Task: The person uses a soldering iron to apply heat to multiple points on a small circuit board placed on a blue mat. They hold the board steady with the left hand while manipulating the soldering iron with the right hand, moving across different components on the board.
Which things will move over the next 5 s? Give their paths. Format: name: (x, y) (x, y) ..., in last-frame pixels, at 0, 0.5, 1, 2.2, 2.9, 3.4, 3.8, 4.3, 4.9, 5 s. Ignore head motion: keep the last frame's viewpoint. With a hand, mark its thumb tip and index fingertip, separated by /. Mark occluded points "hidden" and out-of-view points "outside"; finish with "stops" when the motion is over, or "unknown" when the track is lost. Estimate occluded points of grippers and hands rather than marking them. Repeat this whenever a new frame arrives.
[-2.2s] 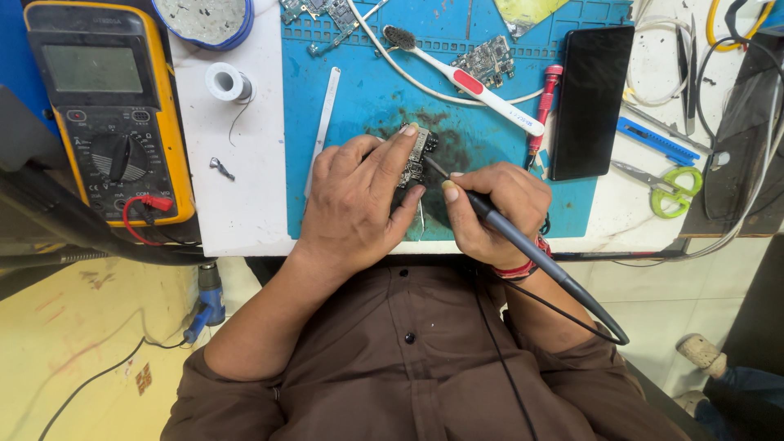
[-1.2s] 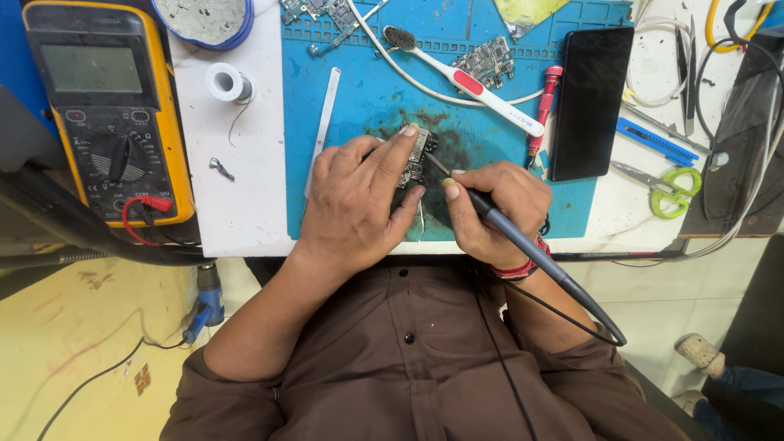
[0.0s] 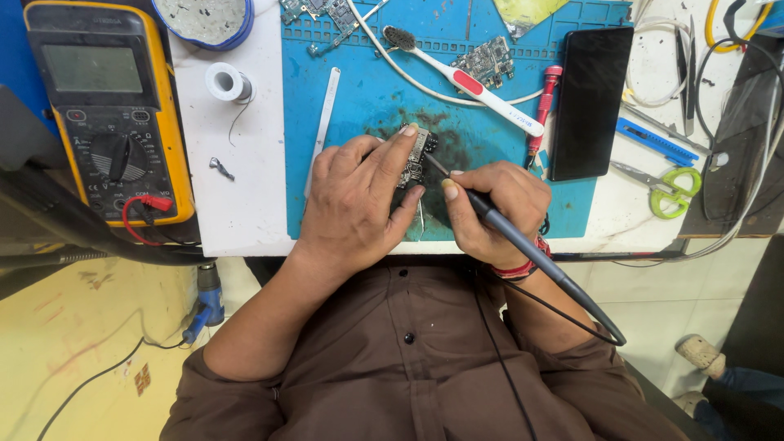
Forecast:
small black circuit board with silver shield: (414, 158) (414, 157) (414, 157) (411, 156) (410, 144) (415, 137) (417, 140) stops
left hand: (418, 191)/(409, 127) (418, 189)/(410, 125) (417, 190)/(410, 125) (416, 188)/(409, 124) (419, 187)/(403, 118) (419, 176)/(404, 111) (409, 175)/(404, 112) stops

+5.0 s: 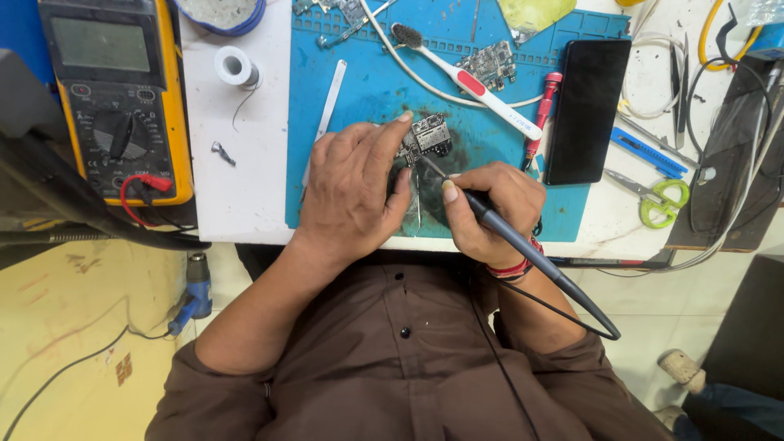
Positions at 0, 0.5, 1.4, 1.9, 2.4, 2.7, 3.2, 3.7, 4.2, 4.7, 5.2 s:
grey-blue soldering iron: (508, 234) (507, 238) (554, 200) (515, 243) (506, 237) (502, 235) (500, 235) (498, 231) (497, 238) (491, 238) (488, 240)
right hand: (448, 182)/(459, 182) (444, 184)/(455, 183) (543, 164)/(541, 134) (465, 188)/(473, 186) (453, 184)/(460, 182) (452, 182)/(458, 179) (449, 183)/(455, 179) (448, 181)/(460, 174) (437, 189)/(451, 184) stops

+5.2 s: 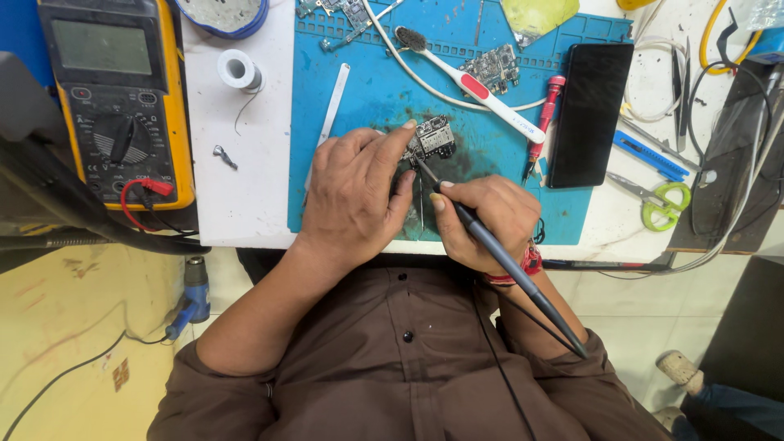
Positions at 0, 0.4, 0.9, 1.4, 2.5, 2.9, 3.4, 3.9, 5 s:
grey-blue soldering iron: (491, 244) (489, 244) (494, 247) (492, 246) (494, 246) (506, 222) (524, 228) (518, 234) (511, 231)
left hand: (410, 178)/(409, 121) (411, 177)/(410, 122) (410, 178)/(407, 120) (410, 177)/(409, 119) (410, 177)/(410, 121) (410, 174)/(406, 122) (406, 182)/(428, 127) (416, 180)/(415, 147) (418, 183)/(416, 159)
right hand: (436, 192)/(448, 187) (438, 193)/(449, 190) (443, 195)/(454, 194) (442, 195)/(454, 193) (443, 193)/(455, 192) (464, 175)/(487, 166) (481, 180)/(486, 180) (467, 182)/(474, 184) (460, 181)/(467, 184)

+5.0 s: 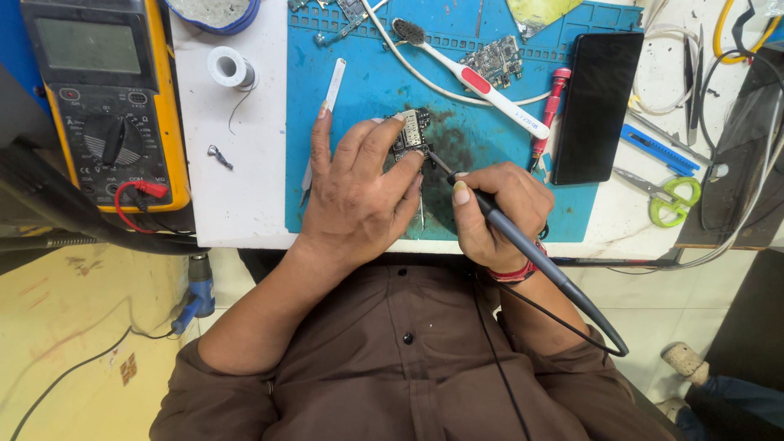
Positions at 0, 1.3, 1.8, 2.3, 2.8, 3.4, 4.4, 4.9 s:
grey-blue soldering iron: (512, 230) (507, 233) (505, 233) (506, 232) (506, 229) (524, 184) (648, 141) (642, 109)
right hand: (460, 179)/(467, 182) (460, 188)/(468, 182) (457, 188)/(465, 182) (458, 187)/(467, 183) (463, 182)/(471, 176) (469, 159)/(542, 131) (615, 106)/(666, 84) (619, 99)/(664, 56)

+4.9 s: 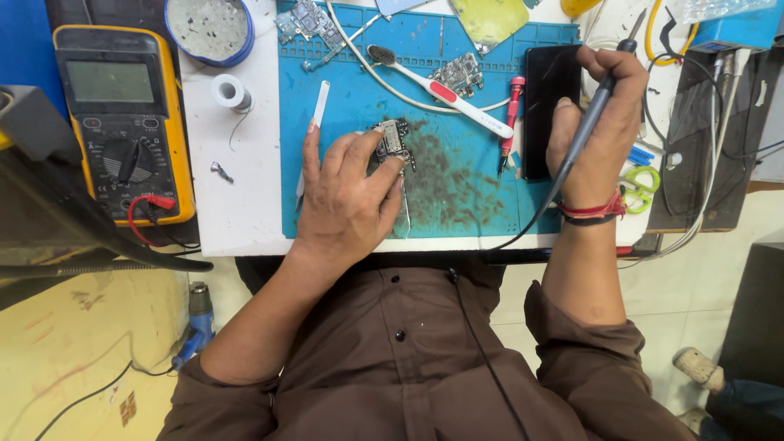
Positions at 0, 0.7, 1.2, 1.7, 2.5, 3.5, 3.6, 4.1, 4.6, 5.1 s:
grey-blue soldering iron: (593, 113) (597, 112) (589, 114) (546, 185) (491, 232) (518, 197) (482, 205) (495, 227) stops
left hand: (400, 183)/(398, 162) (399, 183)/(399, 163) (399, 185)/(399, 163) (400, 186)/(400, 163) (401, 187)/(399, 164) (398, 185)/(398, 162) (397, 185)/(397, 163) (397, 187)/(398, 162) (397, 190)/(399, 163) (399, 185)/(395, 127)
right hand: (572, 106)/(602, 66) (575, 105)/(613, 58) (565, 110)/(597, 69) (516, 163)/(555, 131) (444, 192)/(451, 188) (486, 162)/(501, 150) (453, 172)/(468, 159) (441, 185)/(450, 186) stops

